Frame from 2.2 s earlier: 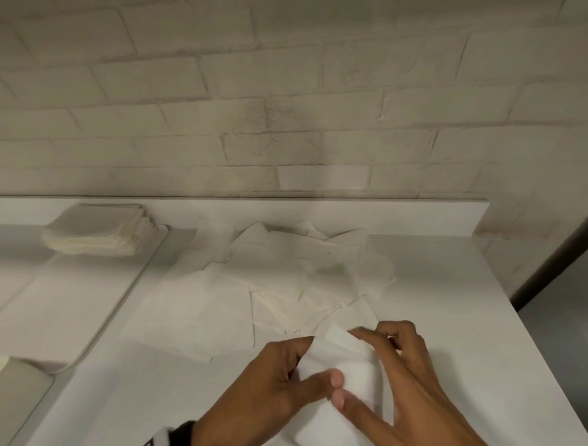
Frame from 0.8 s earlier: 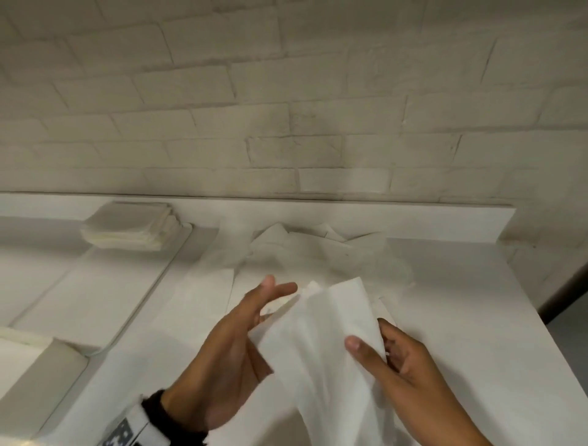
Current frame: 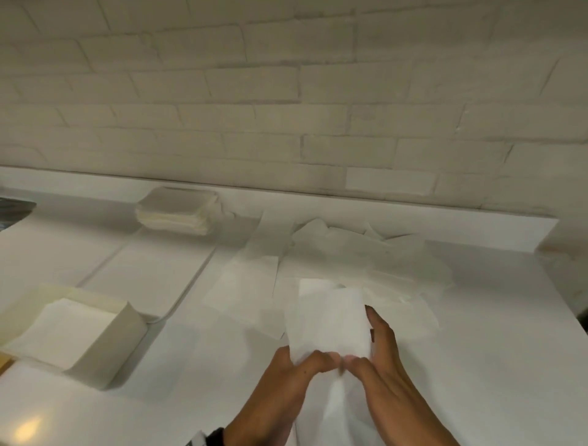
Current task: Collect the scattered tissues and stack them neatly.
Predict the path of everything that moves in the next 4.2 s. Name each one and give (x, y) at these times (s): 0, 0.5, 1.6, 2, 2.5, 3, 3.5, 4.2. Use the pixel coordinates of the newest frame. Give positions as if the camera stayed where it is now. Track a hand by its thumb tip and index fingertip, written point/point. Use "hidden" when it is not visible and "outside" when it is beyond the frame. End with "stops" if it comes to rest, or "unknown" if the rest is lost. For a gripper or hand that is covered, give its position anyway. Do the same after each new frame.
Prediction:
bunch of white tissues: (331, 359) (265, 366) (220, 319) (52, 313) (53, 335) (66, 326) stops
white tissue: (250, 290) (250, 290) (250, 290) (250, 290) (250, 290) (250, 290) (250, 290) (277, 293)
left hand: (344, 361)/(339, 343) (259, 345)/(276, 342) (213, 320)/(225, 307) outside (13, 323)/(22, 295) (50, 315)/(60, 310) (227, 271)/(237, 265) (270, 267)/(267, 262)
right hand: (347, 355)/(353, 305) (268, 363)/(273, 336) (232, 347)/(226, 337) (81, 301)/(79, 287) (86, 310)/(76, 297) (230, 314)/(223, 297) (262, 369)/(264, 365) (343, 336)/(350, 326)

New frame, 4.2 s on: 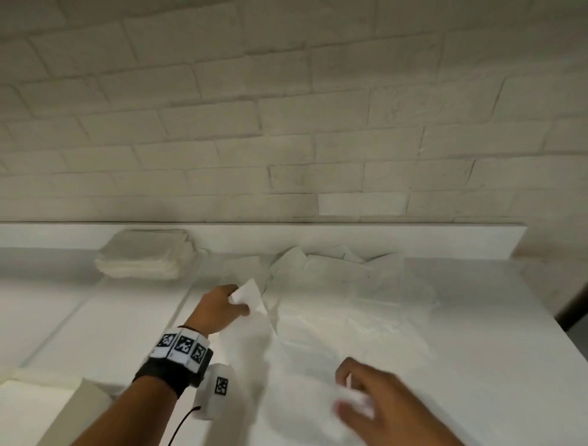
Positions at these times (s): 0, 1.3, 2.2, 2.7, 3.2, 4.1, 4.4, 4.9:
white tissue: (257, 340) (307, 409) (297, 430) (310, 429) (242, 417) outside outside outside
left hand: (247, 312)/(244, 305) (282, 352)/(295, 336) (288, 416)/(280, 392) (280, 408)/(288, 385) (236, 389)/(241, 382) outside outside (322, 302)/(328, 291)
right hand: (329, 399)/(336, 382) (324, 372)/(324, 381) (328, 422)/(322, 412) (373, 416)/(334, 383) (275, 445)/(257, 380) outside (102, 401)/(97, 371) (404, 402)/(390, 367)

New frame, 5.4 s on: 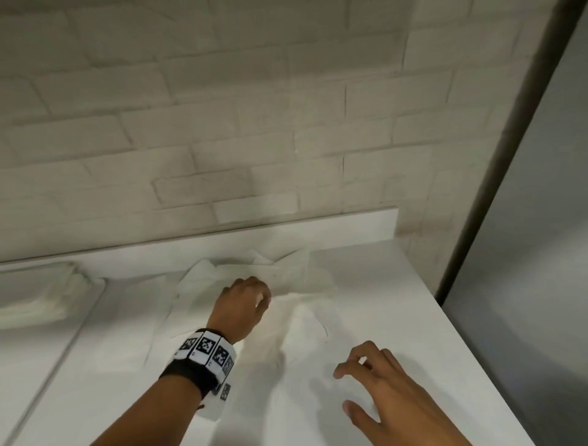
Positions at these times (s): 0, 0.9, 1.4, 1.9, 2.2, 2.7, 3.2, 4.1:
white tissue: (271, 322) (124, 429) outside outside outside outside outside hidden
white tissue: (133, 322) (133, 322) (133, 322) (133, 322) (129, 318) (120, 412) outside outside
left hand: (266, 297)/(268, 300) (82, 378)/(96, 367) outside outside (78, 353)/(91, 344) (87, 396)/(88, 405) outside outside
right hand: (341, 404)/(326, 369) (166, 434)/(158, 419) outside outside (72, 433)/(79, 397) (93, 429)/(90, 392) outside outside

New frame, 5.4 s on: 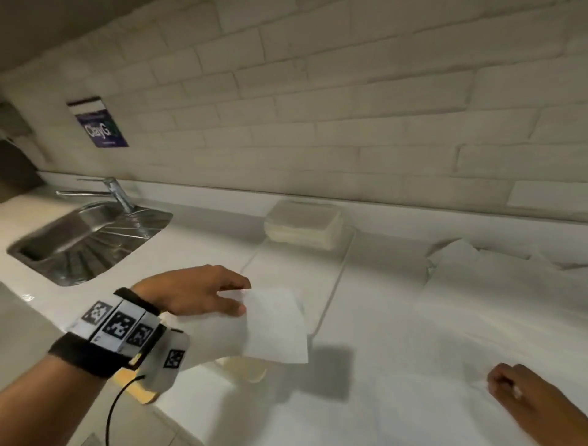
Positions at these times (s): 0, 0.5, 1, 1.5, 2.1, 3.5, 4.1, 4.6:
white tissue: (248, 326) (234, 339) (230, 339) (230, 339) (230, 339) hidden hidden hidden
white tissue: (441, 409) (441, 409) (445, 407) (481, 403) (268, 314) (228, 336) stops
white tissue: hidden hidden hidden hidden hidden (527, 321) (510, 323) (475, 287)
white tissue: hidden hidden hidden hidden hidden hidden (582, 343) outside
left hand: (247, 311)/(248, 311) (235, 320)/(241, 314) (429, 384)/(422, 315) (447, 380)/(443, 372) (221, 279)/(218, 272) (487, 328)/(482, 311) (508, 300)/(505, 297) (458, 275)/(456, 264)
right hand: (491, 399)/(478, 381) (462, 380)/(458, 389) (459, 395)/(449, 355) outside/(553, 385) (312, 327)/(312, 302) (583, 353)/(564, 338) outside outside

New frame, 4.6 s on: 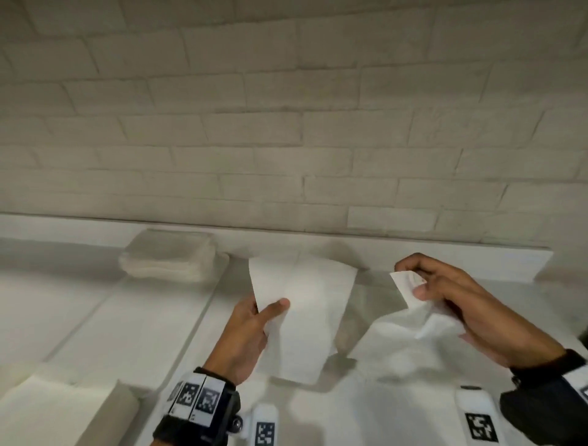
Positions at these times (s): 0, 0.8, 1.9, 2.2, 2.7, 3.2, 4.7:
white tissue: (301, 313) (300, 336) (305, 378) (130, 362) (13, 424) (43, 421) (43, 421)
white tissue: (409, 326) (336, 386) (306, 378) (134, 361) (16, 423) (43, 421) (43, 421)
left hand: (287, 303)/(290, 291) (317, 356)/(322, 340) (299, 384)/(309, 379) (113, 344)/(118, 321) outside (6, 432)/(30, 411) (389, 295)/(384, 291)
right hand: (411, 301)/(399, 283) (328, 336)/(319, 337) (318, 407)/(306, 368) (180, 380)/(166, 360) (53, 396)/(59, 384) (75, 413)/(80, 397) (450, 324)/(444, 314)

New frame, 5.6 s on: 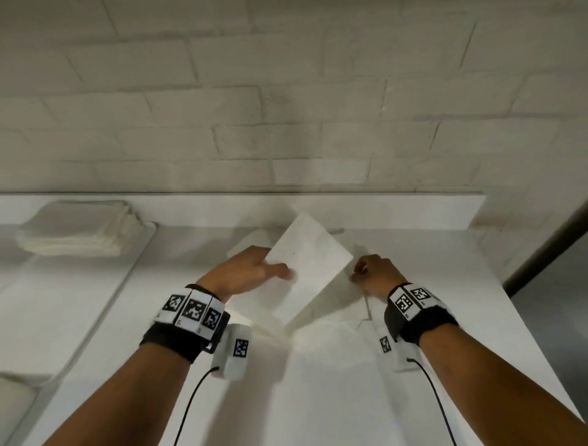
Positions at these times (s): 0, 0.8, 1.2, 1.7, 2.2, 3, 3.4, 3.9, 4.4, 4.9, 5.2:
white tissue: (292, 274) (274, 253) (248, 305) (188, 345) (106, 334) outside outside stops
white tissue: (345, 290) (387, 240) (292, 326) (188, 345) (106, 334) outside outside stops
white tissue: hidden hidden hidden hidden hidden hidden hidden (253, 320) (245, 373) (177, 399) (251, 401)
white tissue: hidden hidden hidden hidden hidden hidden hidden hidden (326, 312) (296, 308) (272, 388)
left hand: (296, 273)/(294, 266) (274, 241)/(279, 234) (258, 309)/(258, 276) (148, 352)/(164, 326) (38, 395)/(56, 364) outside outside (235, 302)/(242, 314) (225, 346)/(229, 356) (171, 410)/(190, 388) (235, 357)/(251, 341)
right hand: (353, 277)/(357, 274) (401, 232)/(390, 215) (274, 305)/(279, 294) (172, 353)/(190, 323) (92, 409)/(86, 388) outside (205, 320)/(206, 299) (271, 297)/(275, 297) (253, 370)/(267, 361) (296, 328)/(305, 287) (235, 401)/(238, 325)

